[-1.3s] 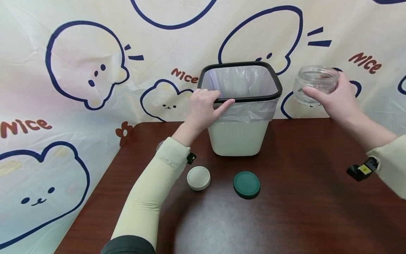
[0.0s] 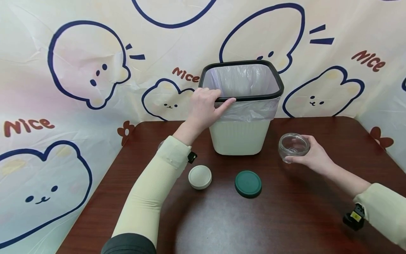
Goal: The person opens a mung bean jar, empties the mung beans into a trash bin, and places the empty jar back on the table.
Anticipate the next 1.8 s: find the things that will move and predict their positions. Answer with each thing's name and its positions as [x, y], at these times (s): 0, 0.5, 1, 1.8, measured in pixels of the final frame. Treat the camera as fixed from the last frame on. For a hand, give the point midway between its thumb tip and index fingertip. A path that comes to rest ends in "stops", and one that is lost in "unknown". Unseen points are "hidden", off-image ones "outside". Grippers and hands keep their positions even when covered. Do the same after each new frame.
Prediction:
clear glass jar: [293, 148] [291, 153] [290, 156] [290, 157]
right hand: [289, 147] [287, 152] [286, 155] [286, 157]

